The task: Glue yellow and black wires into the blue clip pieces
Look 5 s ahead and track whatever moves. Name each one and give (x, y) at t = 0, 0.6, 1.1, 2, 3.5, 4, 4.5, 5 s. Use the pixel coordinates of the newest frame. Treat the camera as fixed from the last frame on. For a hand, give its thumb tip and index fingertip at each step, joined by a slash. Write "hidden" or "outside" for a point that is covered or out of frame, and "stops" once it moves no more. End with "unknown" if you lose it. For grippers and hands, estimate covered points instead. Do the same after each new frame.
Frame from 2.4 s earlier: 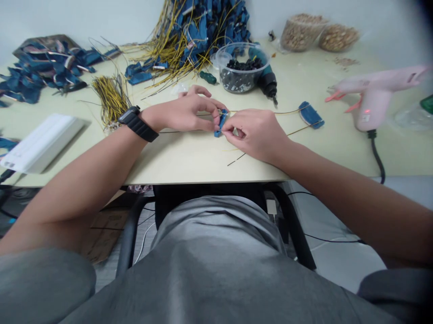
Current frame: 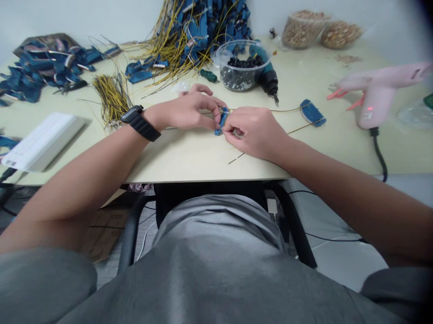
blue clip with yellow and black wires: (222, 121) (222, 120) (221, 121) (223, 125) (251, 105) (218, 106) (197, 100) (199, 98)
left hand: (224, 136)/(219, 128) (218, 132)/(217, 127) (220, 132)/(214, 128) (221, 146)/(215, 121) (196, 37)/(185, 57) (202, 82)/(206, 96) (191, 97)/(201, 104) (191, 97)/(208, 92)
right hand: (229, 129)/(228, 138) (227, 128)/(225, 138) (226, 129)/(225, 137) (223, 131)/(230, 130) (251, 105)/(260, 107) (219, 109)/(226, 111) (197, 106)/(211, 108) (213, 80)/(213, 81)

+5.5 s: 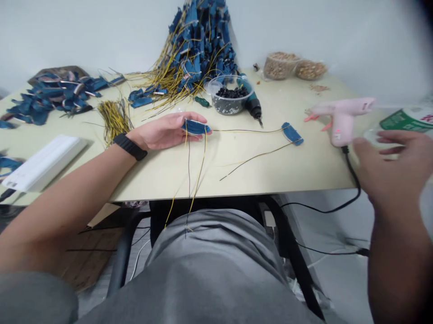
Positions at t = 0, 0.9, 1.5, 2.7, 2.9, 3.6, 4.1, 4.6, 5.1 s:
blue clip with yellow and black wires: (196, 127) (188, 116) (191, 117) (191, 117) (191, 117) stops
pink hot glue gun: (344, 113) (259, 65) (241, 98) stops
left hand: (189, 119)/(205, 124) (176, 95)/(195, 120) (178, 94)/(195, 123) (183, 100)/(195, 122) (182, 101)/(197, 123) (182, 101)/(195, 122) (182, 100)/(194, 125) (184, 99)/(195, 125) (187, 100)/(197, 124)
right hand: (349, 141)/(372, 130) (240, 103)/(243, 104) (229, 123)/(230, 121) (227, 126)/(236, 121) (225, 127)/(239, 122) (223, 129)/(240, 123) (231, 127)/(240, 125) (228, 127)/(239, 125) (230, 126)/(234, 126)

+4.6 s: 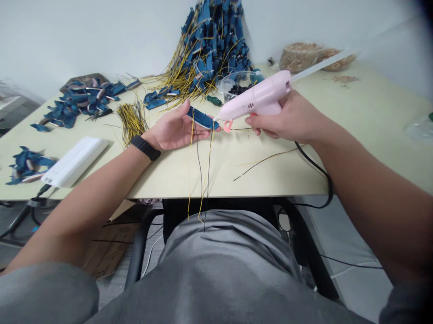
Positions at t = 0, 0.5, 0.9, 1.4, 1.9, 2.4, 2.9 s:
blue clip with yellow and black wires: (204, 119) (204, 120) (207, 124) (209, 125) stops
pink hot glue gun: (260, 96) (261, 95) (254, 101) (252, 103) (255, 98) (257, 96) (367, 55)
left hand: (197, 98)/(207, 124) (199, 100)/(209, 123) (205, 105)/(208, 122) (212, 111)/(212, 124) (212, 114)/(215, 126) (212, 112)/(219, 129) (206, 111)/(217, 127)
right hand: (242, 126)/(254, 123) (244, 124)/(248, 124) (233, 131)/(254, 127) (235, 132)/(255, 129) (240, 129)/(255, 128) (241, 128)/(253, 127) (331, 82)/(329, 88)

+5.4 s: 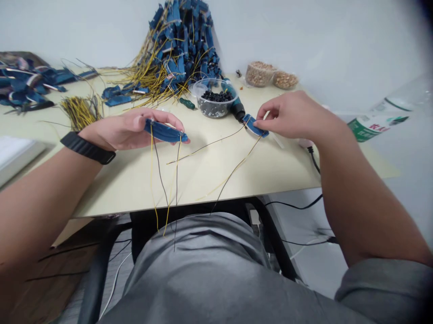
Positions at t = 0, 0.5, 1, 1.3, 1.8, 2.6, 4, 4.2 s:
blue clip with yellow and black wires: (166, 132) (158, 128) (71, 76) (93, 75) (127, 92) (156, 116) (263, 128) (267, 135)
blue clip with yellow and black wires: (255, 126) (211, 104) (127, 35) outside outside stops
left hand: (135, 115)/(181, 130) (97, 117)/(182, 130) unknown
right hand: (250, 125)/(261, 126) (218, 103)/(219, 106) (133, 34)/(129, 29) outside outside (159, 114)/(163, 118) (271, 129)/(271, 131) (272, 136)/(272, 138)

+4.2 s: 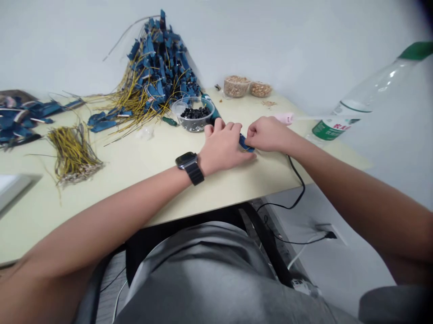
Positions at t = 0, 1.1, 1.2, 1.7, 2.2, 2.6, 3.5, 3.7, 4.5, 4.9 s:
left hand: (252, 155)/(240, 137) (250, 162)/(241, 141) stops
right hand: (251, 143)/(251, 145) (255, 145)/(245, 142) (253, 146)/(244, 144) (249, 145)/(242, 145) (261, 156)/(251, 158) (257, 156)/(248, 156) (253, 149)/(244, 145) (251, 149)/(243, 145) (251, 149)/(242, 145) (257, 148)/(247, 141)

